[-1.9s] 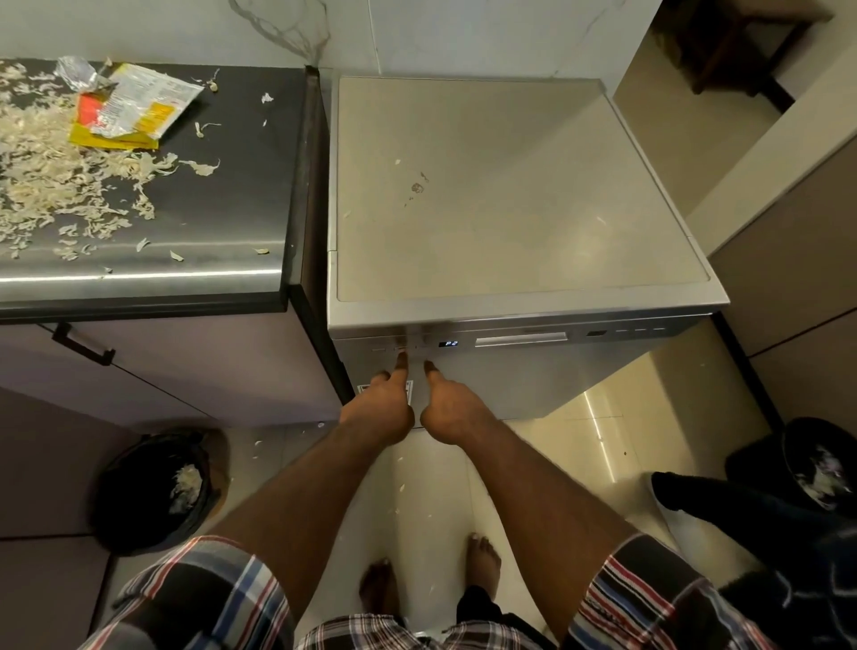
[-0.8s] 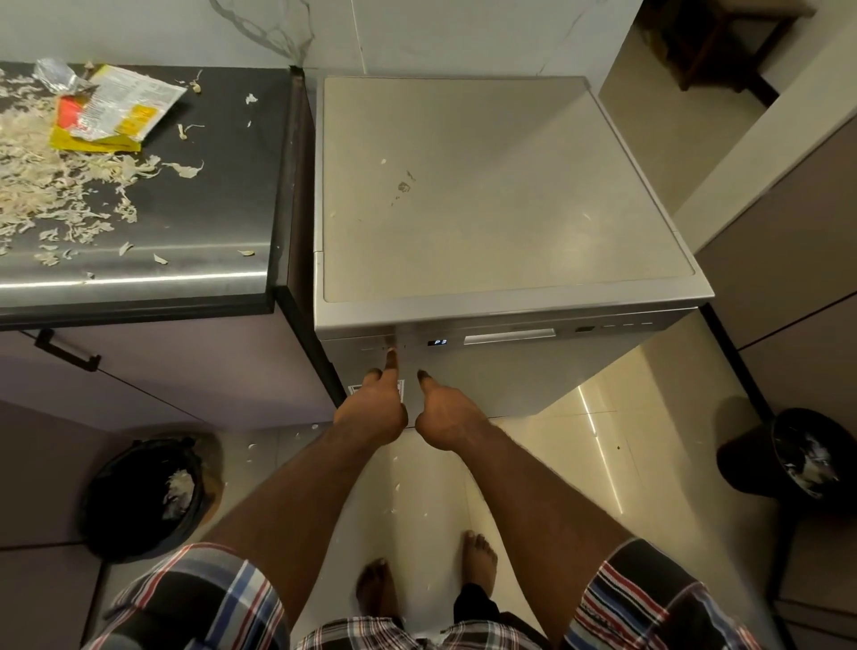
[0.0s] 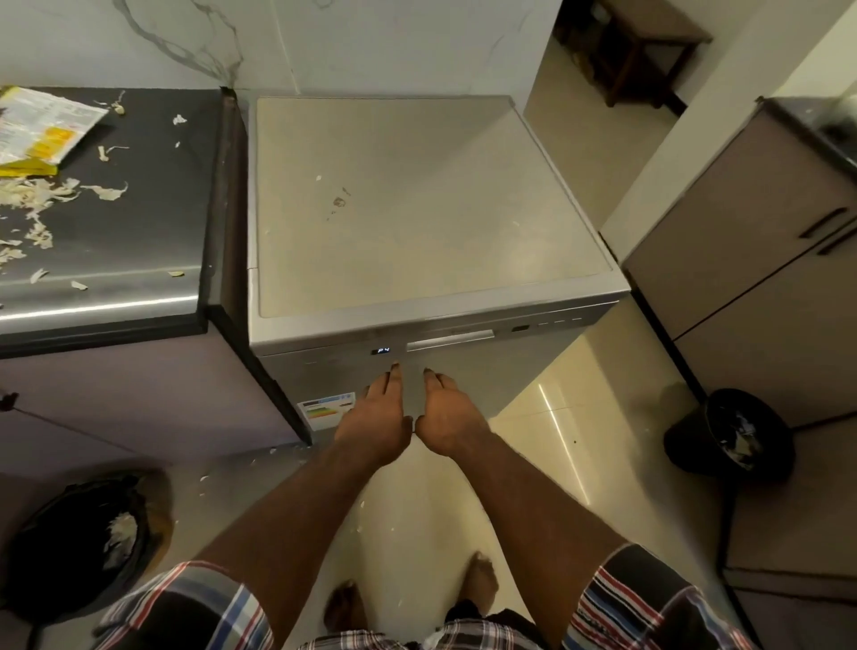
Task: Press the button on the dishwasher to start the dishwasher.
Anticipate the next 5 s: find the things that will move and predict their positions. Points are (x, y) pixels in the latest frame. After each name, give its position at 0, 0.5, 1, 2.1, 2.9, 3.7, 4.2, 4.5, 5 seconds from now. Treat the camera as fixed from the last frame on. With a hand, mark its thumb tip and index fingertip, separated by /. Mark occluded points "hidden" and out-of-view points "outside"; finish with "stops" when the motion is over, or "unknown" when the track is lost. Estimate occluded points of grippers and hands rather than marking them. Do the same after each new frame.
left hand: (414, 417)/(394, 360) (517, 407)/(501, 358) (535, 394)/(525, 346) (536, 386)/(528, 339) (529, 383)/(519, 337) (510, 394)/(494, 347) (454, 410)/(428, 363) (412, 422)/(387, 371) (357, 424)/(345, 367)
right hand: (415, 417)/(427, 366) (515, 406)/(526, 357) (547, 383)/(552, 339) (561, 366)/(569, 328) (555, 368)/(561, 329) (532, 377)/(536, 334) (481, 400)/(475, 350) (428, 416)/(415, 361) (383, 413)/(374, 357)

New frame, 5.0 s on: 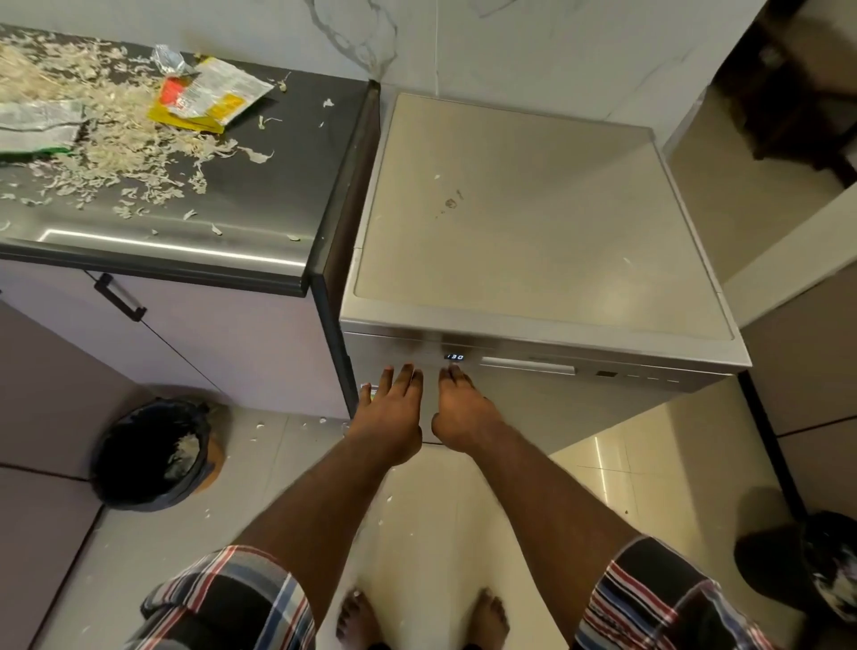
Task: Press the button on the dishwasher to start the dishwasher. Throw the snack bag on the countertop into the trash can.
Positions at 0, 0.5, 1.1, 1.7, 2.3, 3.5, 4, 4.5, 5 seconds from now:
torn yellow Bingo snack bag: (221, 91) (221, 91) (221, 91) (221, 91) (221, 91) (108, 52) (85, 123) (83, 132) (36, 121)
yellow Bingo snack bag: (174, 106) (174, 106) (174, 106) (174, 106) (174, 106) (174, 106) (177, 78) (56, 44) (8, 85)
left hand: (414, 422)/(417, 364) (368, 413)/(374, 355) (296, 371)/(277, 308) (98, 272)/(65, 209) (48, 185)/(33, 127) (55, 36)/outside (15, 94)/(5, 83) (4, 108)/outside outside
right hand: (441, 419)/(446, 362) (404, 410)/(419, 359) (285, 367)/(291, 314) (104, 260)/(102, 202) (126, 166)/(140, 130) outside (143, 104)/(165, 106) (112, 64)/(97, 64) (88, 104)/(59, 96)

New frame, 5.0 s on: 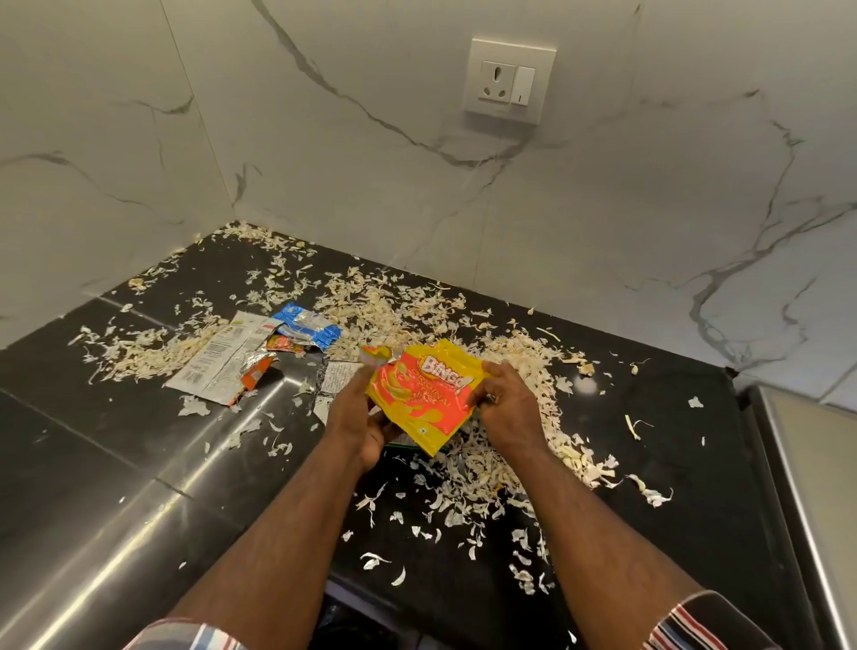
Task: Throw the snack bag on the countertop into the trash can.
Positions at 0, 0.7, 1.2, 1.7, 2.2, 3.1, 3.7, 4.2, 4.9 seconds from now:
torn yellow Bingo snack bag: (418, 406) (360, 420) (321, 437) (308, 450) (314, 454) hidden hidden hidden hidden
yellow Bingo snack bag: (427, 391) (357, 415) (313, 434) (298, 448) (309, 450) (259, 424) (181, 366) (60, 398) (119, 398)
green-edged white snack bag: (337, 389) (337, 389) (337, 389) (386, 394) (390, 409) (335, 414) (249, 412) (165, 432) (222, 419)
white and orange snack bag: (224, 358) (224, 358) (224, 358) (224, 358) (224, 358) (224, 358) (224, 358) (235, 350) (298, 397)
left hand: (381, 366)/(395, 379) (335, 418)/(334, 417) (293, 445)/(280, 432) (270, 451)/(243, 424) (280, 459)/(278, 425) (266, 433)/(259, 412) (195, 450)/(186, 404) (99, 474)/(89, 430) (166, 453)/(157, 412)
right hand: (482, 407)/(466, 406) (379, 426)/(383, 389) (388, 434)/(388, 399) (368, 427)/(380, 405) (400, 413)/(415, 375) (376, 422)/(378, 402) (272, 425)/(272, 408) (231, 403)/(221, 381) (300, 412)/(321, 366)

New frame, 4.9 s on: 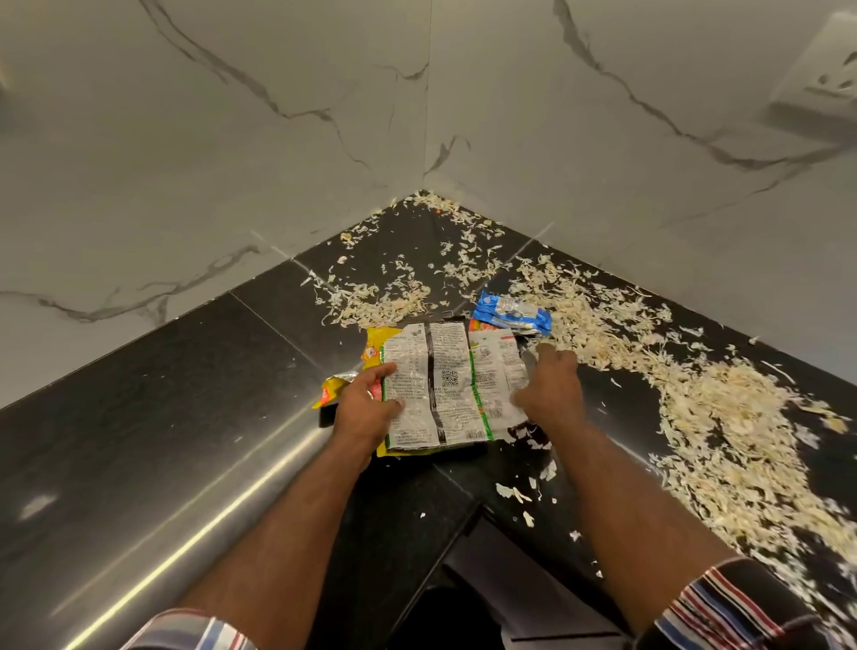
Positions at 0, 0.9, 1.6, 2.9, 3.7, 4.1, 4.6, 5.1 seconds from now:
yellow Bingo snack bag: (379, 348) (412, 344) (411, 335) (404, 337) (387, 339) (377, 334) (410, 343) (474, 435)
green-edged white snack bag: (434, 385) (430, 390) (423, 382) (419, 398) (401, 387) (390, 352) (481, 459) (553, 594)
white and orange snack bag: (498, 379) (469, 376) (467, 366) (453, 343) (442, 342) (432, 325) (469, 337) (541, 427)
small blue wrapper: (512, 314) (512, 314) (503, 311) (446, 388) (436, 390) (428, 377) (453, 398) (518, 500)
small orange sachet: (481, 326) (481, 326) (481, 326) (481, 326) (503, 348) (442, 370) (475, 387) (548, 493)
left hand: (402, 407)/(396, 367) (435, 386)/(425, 357) (436, 388)/(432, 358) (431, 392)/(423, 361) (419, 392)/(406, 363) (414, 387)/(403, 358) (439, 412)/(433, 374) (506, 530)/(493, 472)
right hand: (513, 396)/(536, 355) (493, 395)/(508, 352) (511, 343)/(524, 303) (450, 371)/(460, 356) (510, 347)/(512, 344) (440, 368)/(456, 348) (469, 406)/(484, 375) (544, 531)/(560, 485)

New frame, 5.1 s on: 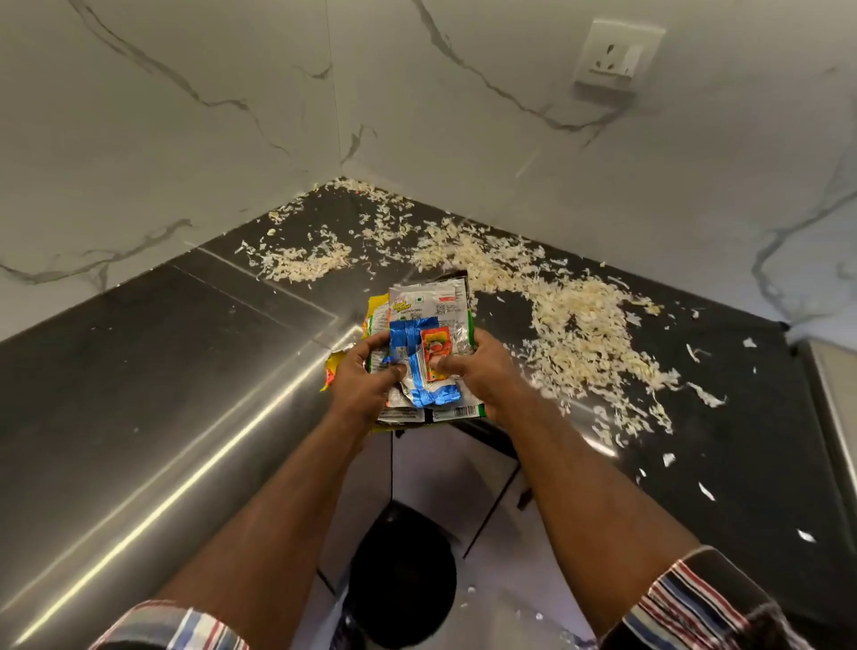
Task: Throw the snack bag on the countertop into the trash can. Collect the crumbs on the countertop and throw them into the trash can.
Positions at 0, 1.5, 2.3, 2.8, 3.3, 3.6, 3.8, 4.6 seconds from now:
pale flaky crumbs: (556, 308) (556, 308) (556, 308) (556, 308) (556, 308) (556, 308) (507, 302) (503, 310)
left hand: (404, 373)/(392, 338) (387, 595)/(382, 576) (391, 573)/(384, 552) (461, 433)/(448, 404) (557, 434)/(519, 393) (605, 415)/(571, 377) (591, 399)/(563, 368) (556, 357)/(538, 332)
right hand: (431, 371)/(442, 343) (412, 587)/(426, 576) (384, 597)/(403, 541) (475, 453)/(490, 414) (666, 459)/(712, 449) (673, 444)/(710, 438) (626, 414)/(642, 391) (568, 349)/(575, 327)

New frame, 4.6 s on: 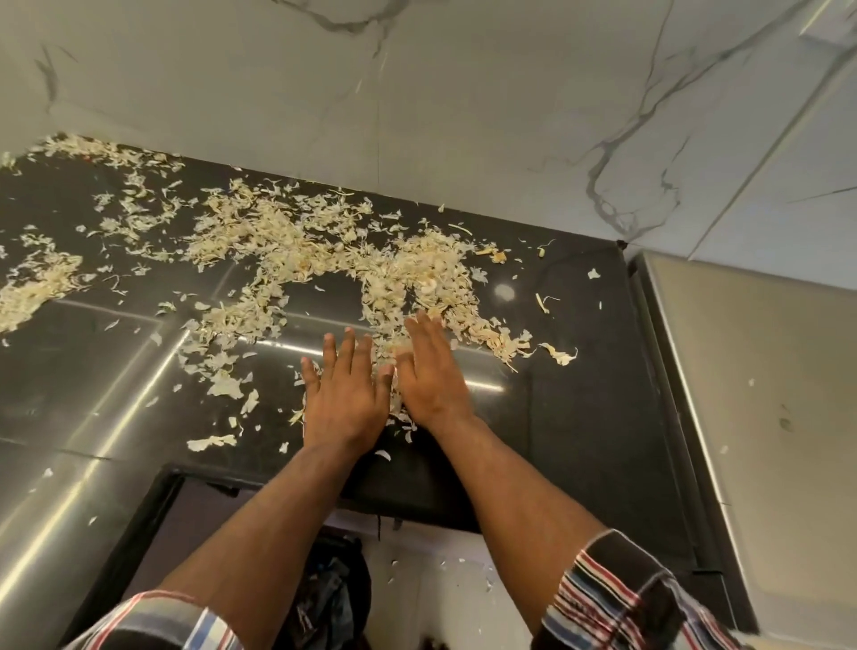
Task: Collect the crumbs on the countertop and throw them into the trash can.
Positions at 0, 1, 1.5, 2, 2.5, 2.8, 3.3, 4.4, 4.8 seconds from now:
pale flaky crumbs: (355, 275) (344, 280) (343, 284) (340, 281) (317, 269) (328, 284) (324, 280) (326, 274) (322, 282)
left hand: (386, 363)/(364, 330) (433, 295)/(405, 272) (432, 287)/(404, 268) (425, 286)/(399, 264) (326, 295)/(303, 277) (258, 325)/(237, 307) (204, 362)/(204, 338) (40, 384)/(52, 361) (12, 351)/(34, 333)
right hand: (400, 348)/(408, 314) (558, 278)/(588, 266) (494, 256)/(498, 247) (427, 266)/(426, 250) (370, 295)/(384, 274) (426, 310)/(442, 305) (336, 328)/(369, 306) (156, 420)/(195, 342) (99, 428)/(152, 356)

